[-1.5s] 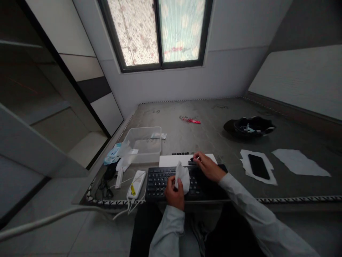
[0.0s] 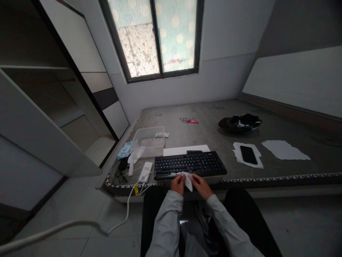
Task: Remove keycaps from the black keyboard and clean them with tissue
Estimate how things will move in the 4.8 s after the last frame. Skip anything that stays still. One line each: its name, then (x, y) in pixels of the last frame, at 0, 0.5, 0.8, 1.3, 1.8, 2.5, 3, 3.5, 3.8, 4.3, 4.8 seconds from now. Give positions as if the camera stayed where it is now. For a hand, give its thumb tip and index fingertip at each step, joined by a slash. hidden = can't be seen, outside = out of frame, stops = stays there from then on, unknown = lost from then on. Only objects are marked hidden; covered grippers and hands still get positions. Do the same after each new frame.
small black keycap: hidden hidden hidden hidden hidden hidden hidden hidden (179, 175) (187, 177) (188, 177)
right hand: (190, 178)/(187, 176) (190, 178)/(189, 176) (188, 181)/(187, 176) (188, 180)/(187, 177) (191, 179)/(192, 182) (188, 180)/(187, 175) (191, 177)/(188, 174) (189, 180)/(188, 175) (189, 180)/(188, 177) (190, 180)/(187, 175) (191, 179)/(188, 181)

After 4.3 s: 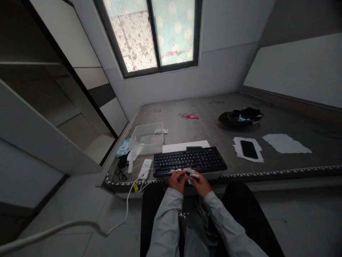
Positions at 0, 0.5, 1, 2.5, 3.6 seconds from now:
small black keycap: (186, 174) (187, 174) (188, 170) (185, 164) (186, 164)
left hand: (188, 176)/(187, 173) (188, 174)/(188, 172) (190, 172)/(188, 171) (184, 162)/(185, 162) (184, 163)/(184, 163)
right hand: (189, 177)/(186, 172) (190, 176)/(188, 178) (195, 172)/(196, 174) (196, 172)/(192, 172) (196, 172)/(192, 172)

